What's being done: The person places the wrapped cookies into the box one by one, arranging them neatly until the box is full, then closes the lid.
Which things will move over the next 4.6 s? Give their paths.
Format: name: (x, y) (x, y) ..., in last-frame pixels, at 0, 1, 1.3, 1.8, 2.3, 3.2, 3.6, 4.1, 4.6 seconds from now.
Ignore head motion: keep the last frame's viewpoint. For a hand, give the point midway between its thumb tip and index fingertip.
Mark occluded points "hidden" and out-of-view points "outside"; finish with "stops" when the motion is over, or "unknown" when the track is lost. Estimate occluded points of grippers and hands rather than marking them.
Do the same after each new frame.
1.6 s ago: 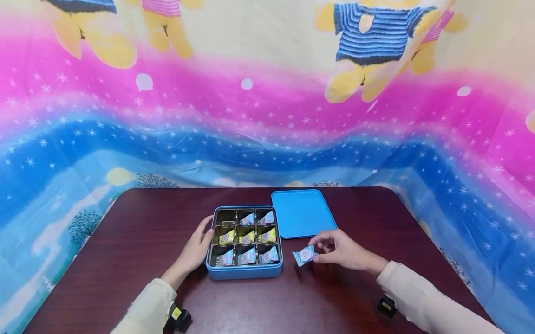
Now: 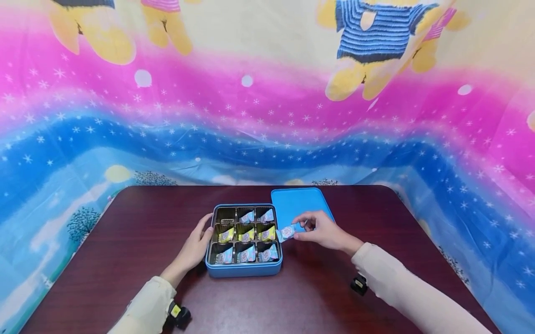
light blue wrapped cookie: (289, 231) (274, 222) (270, 220) (261, 218) (251, 219) (243, 212) (237, 211) (234, 214) (229, 215)
right hand: (295, 231) (280, 222) (277, 220) (268, 218) (259, 218) (249, 211) (244, 210) (241, 212) (235, 212)

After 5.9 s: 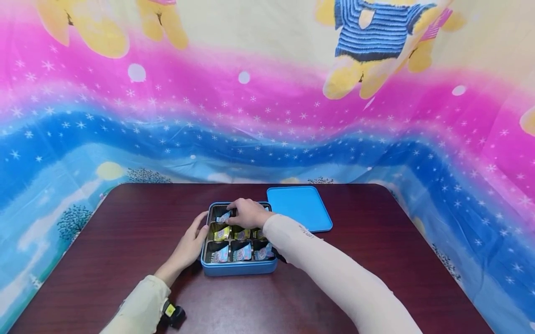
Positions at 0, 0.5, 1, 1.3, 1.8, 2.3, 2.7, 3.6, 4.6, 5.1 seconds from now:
right hand: (228, 215) (230, 216) (236, 212) (238, 215) (246, 216) (252, 216) (260, 219) (287, 219) (303, 218) (313, 214)

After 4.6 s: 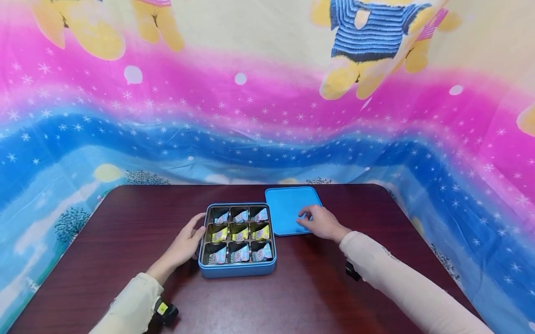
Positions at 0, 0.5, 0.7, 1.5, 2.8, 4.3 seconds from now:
blue square tin lid: (297, 210) (297, 210) (297, 210) (297, 210) (298, 209) (308, 202)
left hand: (206, 221) (206, 220) (206, 219) (202, 209) (225, 200) (250, 201)
right hand: (301, 219) (311, 215) (317, 213) (328, 218) (331, 213) (342, 208)

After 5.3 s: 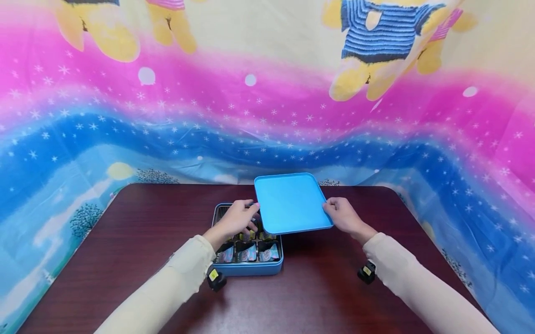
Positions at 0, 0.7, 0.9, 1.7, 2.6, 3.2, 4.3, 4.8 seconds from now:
blue square tin lid: (293, 203) (274, 206) (271, 205) (264, 195) (274, 197) (265, 209) (250, 223) (246, 228)
left hand: (258, 201) (244, 204) (240, 203) (236, 197) (240, 204) (229, 204) (225, 218) (221, 222)
right hand: (328, 210) (306, 208) (304, 207) (301, 205) (305, 193) (299, 200) (281, 219) (276, 223)

